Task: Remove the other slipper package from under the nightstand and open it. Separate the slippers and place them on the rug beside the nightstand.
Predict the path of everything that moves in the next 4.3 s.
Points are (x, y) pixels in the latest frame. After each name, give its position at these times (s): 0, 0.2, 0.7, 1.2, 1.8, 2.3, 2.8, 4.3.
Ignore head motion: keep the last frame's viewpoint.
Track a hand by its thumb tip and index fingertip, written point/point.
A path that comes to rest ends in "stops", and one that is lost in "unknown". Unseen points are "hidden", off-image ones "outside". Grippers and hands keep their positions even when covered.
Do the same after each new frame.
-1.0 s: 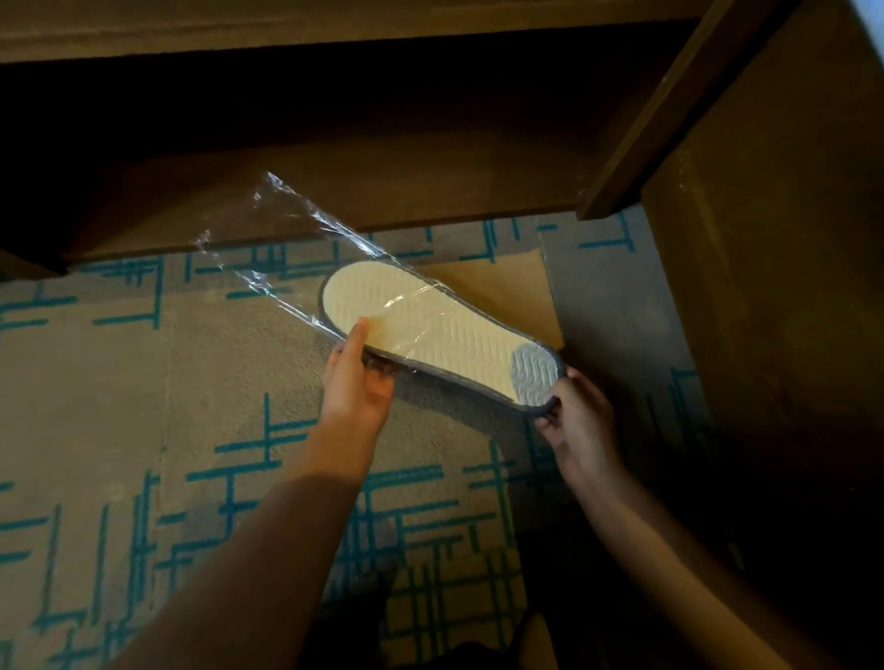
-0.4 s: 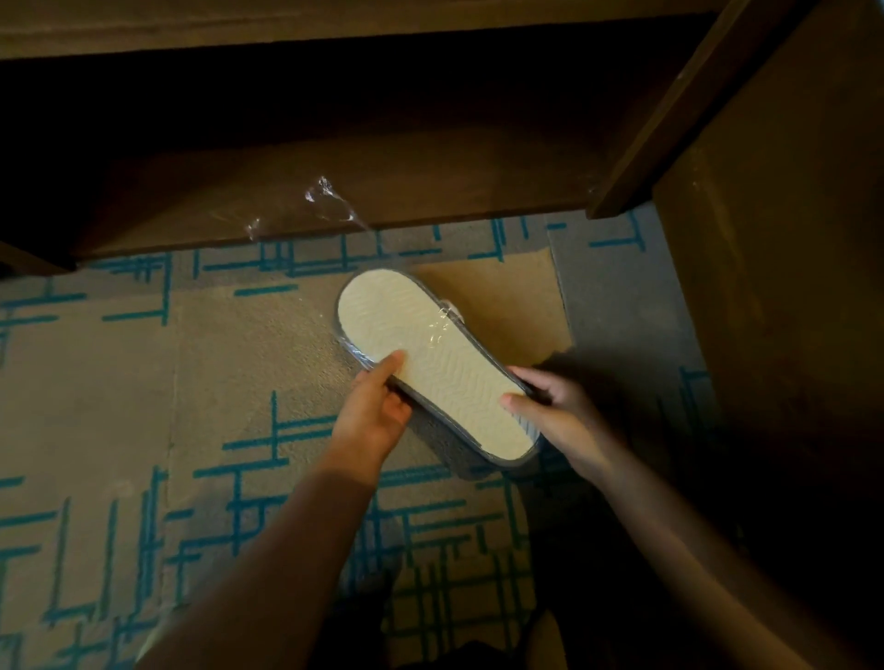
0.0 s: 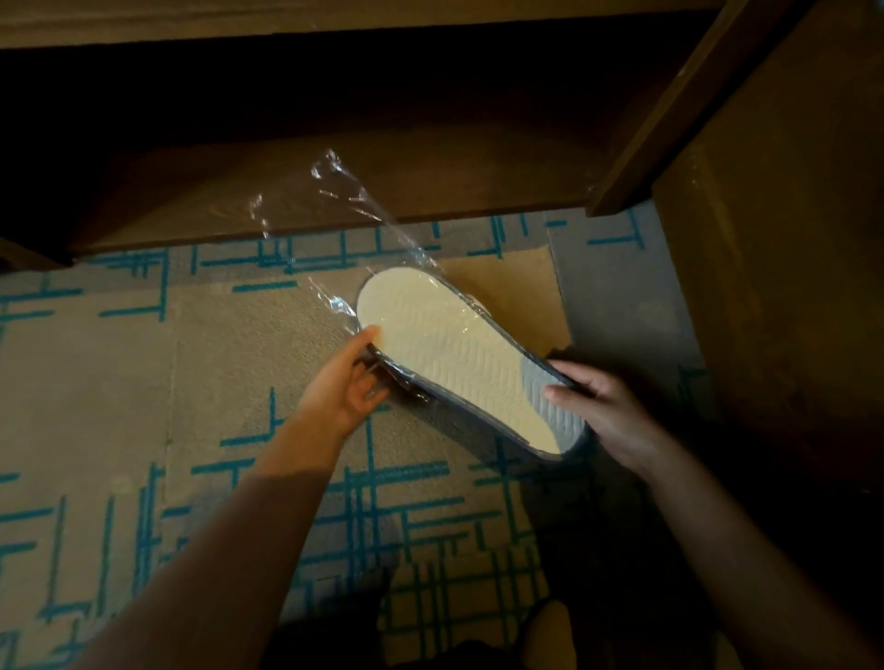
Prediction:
clear plastic wrapper: (352, 263) (334, 258) (249, 316) stops
white slipper with gray trim: (470, 362) (472, 366) (524, 306) (448, 327) (469, 348) (471, 358) (475, 378) (506, 438)
white slipper with gray trim: hidden hidden hidden hidden (498, 346) (495, 352) (515, 327) (508, 357)
left hand: (378, 330)/(381, 337) (369, 328)/(371, 326) (292, 347)/(300, 357) (502, 356)/(443, 331) (470, 379)/(486, 366) (494, 378)/(484, 372) (486, 410)/(489, 404) (410, 449)/(410, 457)
right hand: (541, 394)/(533, 360) (542, 403)/(534, 370) (563, 379)/(568, 349) (498, 394)/(502, 360) (515, 378)/(517, 351) (525, 398)/(511, 367) (574, 352)/(559, 329) (558, 392)/(543, 338)

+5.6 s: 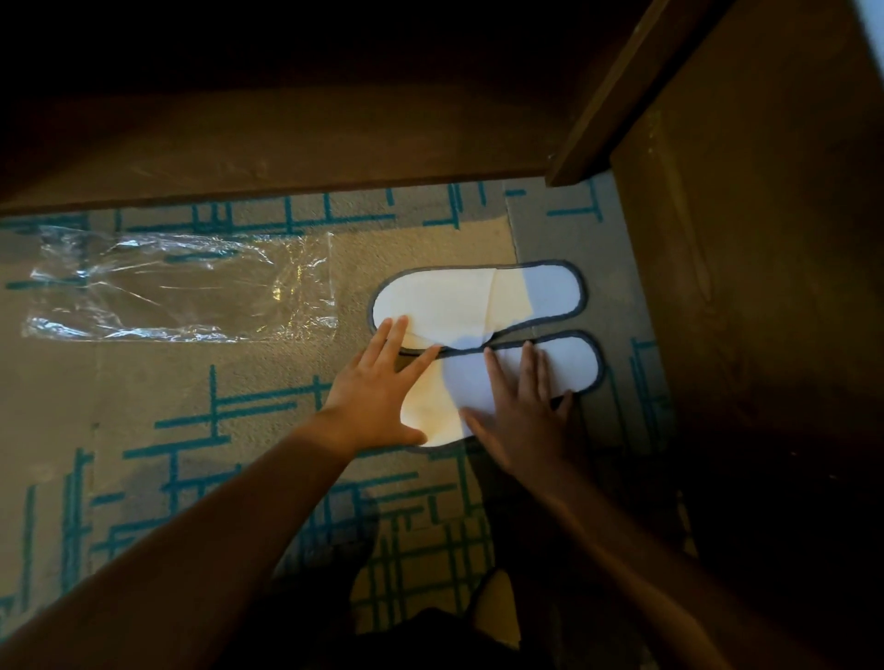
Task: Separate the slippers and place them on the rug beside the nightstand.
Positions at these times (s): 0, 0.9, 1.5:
white slipper with gray trim: (500, 387) (535, 371) (529, 370)
left hand: (424, 435)/(436, 337) (460, 409)/(469, 315) (452, 379)/(448, 311)
right hand: (460, 409)/(492, 343) (495, 388)/(532, 331) (503, 376)/(532, 332)

